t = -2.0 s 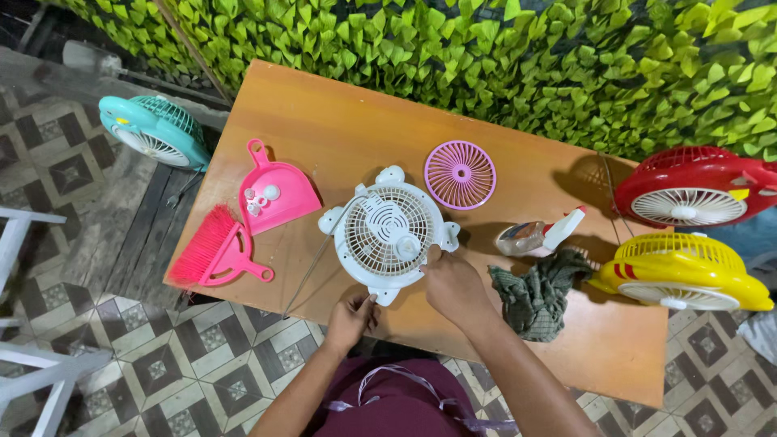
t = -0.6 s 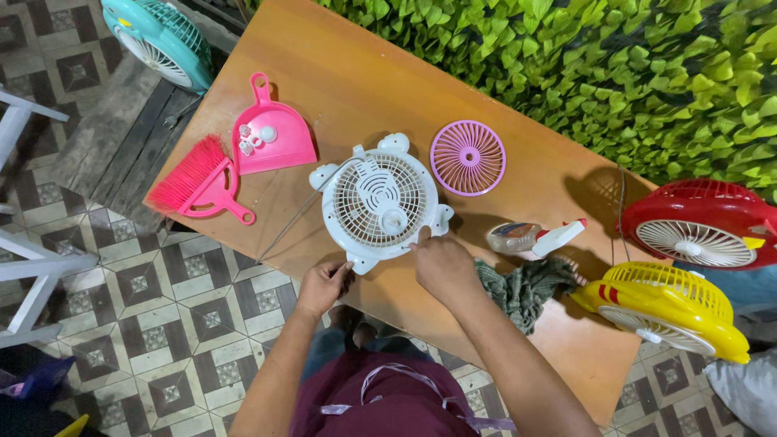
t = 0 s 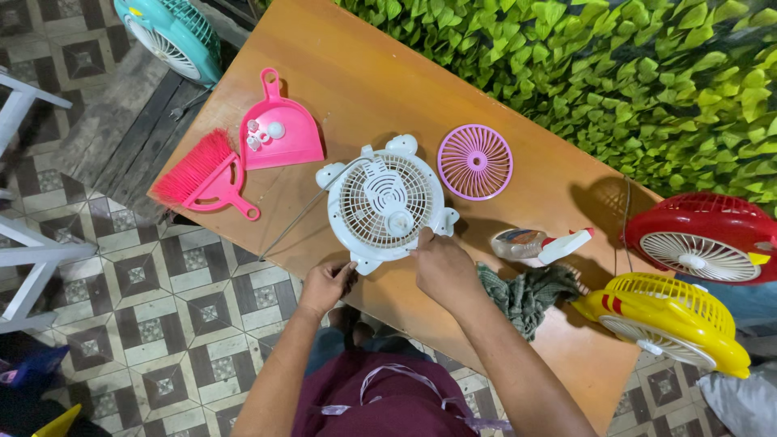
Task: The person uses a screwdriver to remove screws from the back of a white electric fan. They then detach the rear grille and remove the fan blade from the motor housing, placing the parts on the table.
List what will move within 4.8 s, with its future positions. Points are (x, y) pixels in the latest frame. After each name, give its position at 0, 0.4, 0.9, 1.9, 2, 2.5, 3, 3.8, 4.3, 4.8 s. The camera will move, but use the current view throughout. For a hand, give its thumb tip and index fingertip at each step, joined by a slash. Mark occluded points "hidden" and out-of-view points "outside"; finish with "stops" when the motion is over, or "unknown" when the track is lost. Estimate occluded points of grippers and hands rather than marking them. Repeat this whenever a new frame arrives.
grey fan power cord: (300, 218) (300, 218) (300, 218) (306, 214) (305, 217) (285, 125) (336, 150) (297, 190) stops
left hand: (354, 265)/(357, 274) (354, 265)/(357, 274) (355, 265)/(358, 271) (318, 227)/(308, 218) (304, 228)/(292, 238) (268, 178)/(261, 184) (340, 173)/(350, 136) (309, 217)/(304, 207) (361, 263)/(367, 275) (361, 264)/(370, 273)
right hand: (411, 254)/(424, 242) (417, 250)/(429, 244) (423, 257)/(426, 242) (407, 247)/(433, 240) (410, 245)/(435, 243) (427, 264)/(428, 241) (429, 266)/(428, 247) (412, 249)/(430, 249) (417, 245)/(438, 245) (429, 254)/(428, 238)

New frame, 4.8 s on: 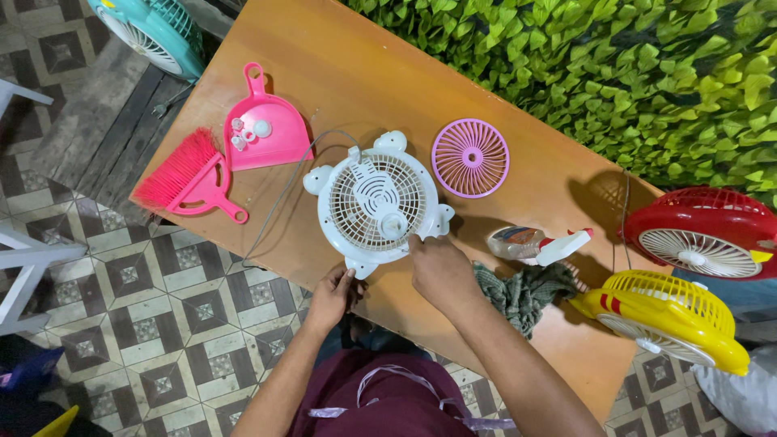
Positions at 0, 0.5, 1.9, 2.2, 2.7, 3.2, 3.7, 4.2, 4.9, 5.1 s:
white electric fan: (378, 204) (377, 206) (381, 197) (380, 193) (387, 191) stops
yellow and black screwdriver: hidden hidden (416, 237) (439, 237) (430, 268) (419, 263) hidden hidden hidden hidden
left hand: (353, 270)/(361, 279) (353, 270)/(360, 282) (356, 265)/(360, 271) (360, 263)/(367, 265) (377, 264)/(385, 260) stops
right hand: (421, 263)/(419, 247) (408, 260)/(417, 250) (414, 244)/(416, 233) (436, 233)/(444, 234) (428, 268)/(430, 265) (413, 262)/(420, 260) (388, 258)/(411, 259) (386, 266)/(405, 255) (380, 264)/(407, 259) (384, 268)/(397, 258)

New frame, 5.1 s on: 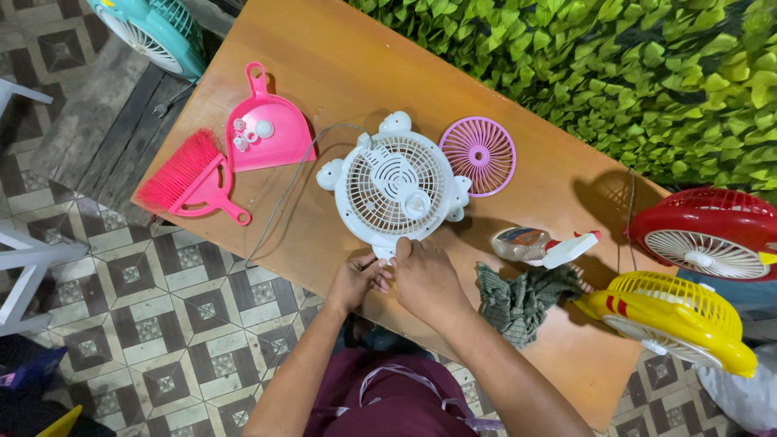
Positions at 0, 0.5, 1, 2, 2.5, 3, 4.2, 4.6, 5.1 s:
left hand: (383, 262)/(392, 260) (385, 264)/(393, 263) (388, 266)/(398, 266) (388, 266)/(397, 266) (388, 266)/(396, 265) (388, 266)/(396, 267) (386, 263)/(392, 272) (386, 262)/(394, 270) (359, 247)/(370, 251)
right hand: (393, 267)/(406, 256) (400, 272)/(413, 253) (407, 270)/(417, 259) (410, 278)/(417, 273) (399, 261)/(417, 265) (391, 278)/(409, 256) (385, 274)/(406, 251) (389, 272)/(407, 254) (413, 249)/(424, 244)

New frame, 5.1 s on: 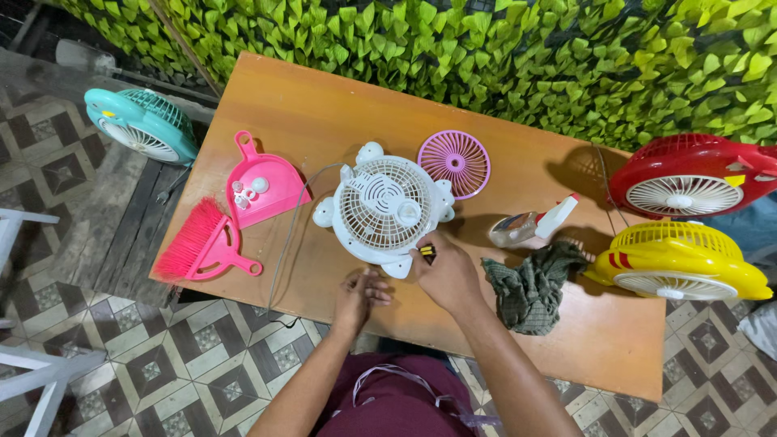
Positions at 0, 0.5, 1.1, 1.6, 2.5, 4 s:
yellow and black screwdriver: (421, 251) (410, 263) (414, 268) (405, 273) (409, 279) hidden
left hand: (367, 271)/(379, 273) (328, 225)/(325, 217) (345, 266)/(339, 265) (354, 267)/(344, 266) (356, 270)/(338, 255) (357, 270)/(339, 253)
right hand: (412, 252)/(422, 246) (408, 261)/(410, 261) (408, 267)/(415, 265) (401, 275)/(409, 269) (404, 283)/(413, 276) (395, 273)/(401, 266)

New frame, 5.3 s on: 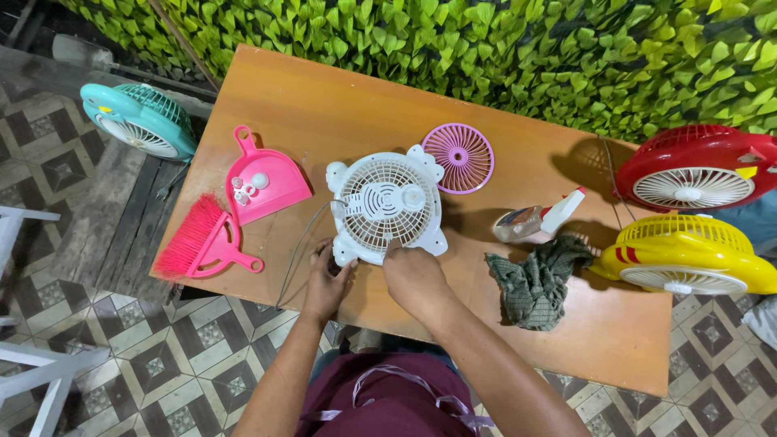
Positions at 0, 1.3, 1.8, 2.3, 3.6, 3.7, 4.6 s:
right hand: (396, 267)/(397, 257) (387, 261)/(395, 252) (393, 261)/(396, 249) (393, 264)/(386, 247) (383, 257)/(398, 259) (398, 260)/(400, 247) (394, 267)/(394, 251)

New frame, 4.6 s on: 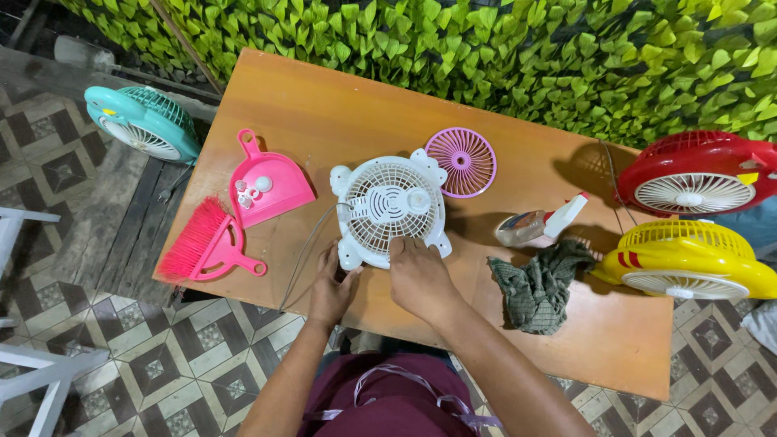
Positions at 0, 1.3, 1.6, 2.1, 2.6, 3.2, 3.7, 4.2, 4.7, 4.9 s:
yellow and black screwdriver: hidden hidden hidden (392, 263) (399, 260) (399, 258) (405, 254) (401, 263) (433, 256) (465, 278)
left hand: (359, 271)/(340, 240) (357, 273)/(339, 242) (357, 273)/(339, 242) (358, 272)/(339, 241) (359, 274)/(342, 245) (359, 275)/(340, 247) (358, 276)/(340, 247) (360, 275)/(341, 247) (367, 280)/(343, 251) (373, 284)/(348, 254)
right hand: (398, 269)/(398, 252) (394, 264)/(404, 267) (400, 267)/(393, 253) (391, 270)/(395, 258) (399, 271)/(395, 252) (396, 267)/(393, 251) (409, 264)/(406, 230) (391, 265)/(391, 250) (443, 258)/(446, 247) (479, 258)/(474, 251)

